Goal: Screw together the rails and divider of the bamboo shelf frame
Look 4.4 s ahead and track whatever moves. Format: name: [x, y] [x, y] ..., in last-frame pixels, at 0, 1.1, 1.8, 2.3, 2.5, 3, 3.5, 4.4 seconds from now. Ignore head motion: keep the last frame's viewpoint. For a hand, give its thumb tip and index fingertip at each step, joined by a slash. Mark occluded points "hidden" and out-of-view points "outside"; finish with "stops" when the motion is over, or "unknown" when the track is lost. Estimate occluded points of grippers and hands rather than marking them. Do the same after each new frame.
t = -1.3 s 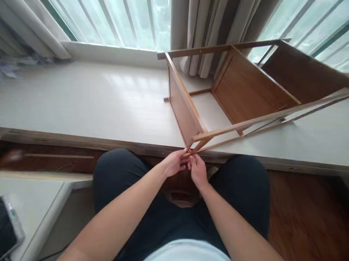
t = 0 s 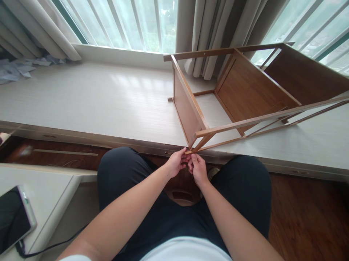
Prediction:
left hand: [186, 148]/[190, 154] [188, 149]/[191, 152] [190, 150]/[191, 152] [186, 152]/[190, 158] [184, 156]/[189, 160] [202, 172]/[200, 178] [200, 165]/[199, 167] [200, 163]/[198, 166]
right hand: [193, 153]/[188, 160] [192, 155]/[189, 160] [192, 157]/[187, 156] [191, 158]/[188, 161] [190, 160]/[189, 162] [202, 165]/[194, 162] [196, 170]/[199, 157] [198, 170]/[198, 169]

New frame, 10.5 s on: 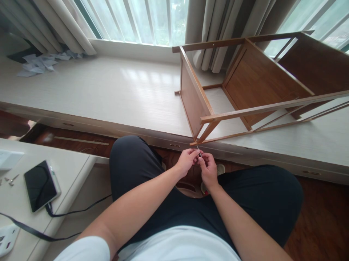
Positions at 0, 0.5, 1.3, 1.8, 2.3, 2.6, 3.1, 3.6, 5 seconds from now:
right hand: [200, 158]/[200, 157] [203, 155]/[200, 158] [204, 154]/[200, 159] [208, 154]/[201, 159] [199, 159]/[201, 158] [196, 160]/[201, 158] [198, 158]/[201, 158] [204, 156]/[200, 159] [198, 159]/[200, 157]

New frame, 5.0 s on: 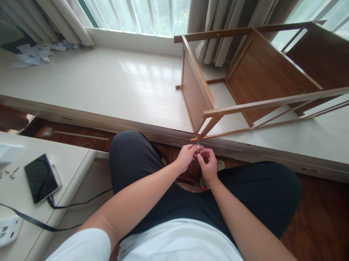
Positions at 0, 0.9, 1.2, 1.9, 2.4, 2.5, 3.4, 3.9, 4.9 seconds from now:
right hand: [198, 155]/[200, 153] [196, 155]/[200, 153] [196, 155]/[200, 153] [202, 153]/[199, 152] [204, 150]/[199, 155] [204, 150]/[199, 155] [197, 156]/[201, 154] [196, 155]/[201, 153] [204, 152]/[200, 154]

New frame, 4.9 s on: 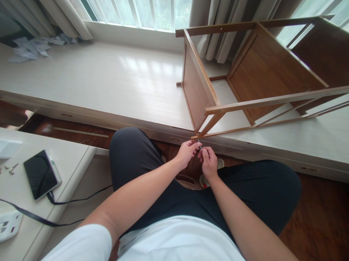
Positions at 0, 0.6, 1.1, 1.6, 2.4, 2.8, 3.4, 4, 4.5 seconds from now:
right hand: [204, 150]/[200, 152] [204, 149]/[199, 153] [204, 149]/[199, 153] [204, 149]/[199, 154] [201, 151]/[201, 151] [198, 152]/[201, 151] stops

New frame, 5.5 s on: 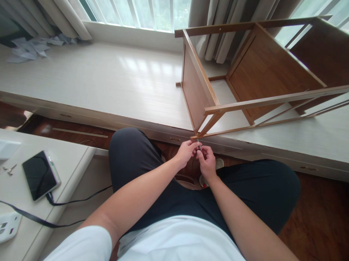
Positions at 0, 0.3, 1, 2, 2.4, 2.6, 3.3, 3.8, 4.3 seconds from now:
right hand: [198, 151]/[199, 150] [198, 151]/[199, 149] [200, 151]/[198, 149] [202, 150]/[199, 150] [203, 149]/[199, 150] [204, 149]/[199, 151] [205, 148]/[199, 153] [206, 148]/[201, 151] [196, 152]/[200, 150]

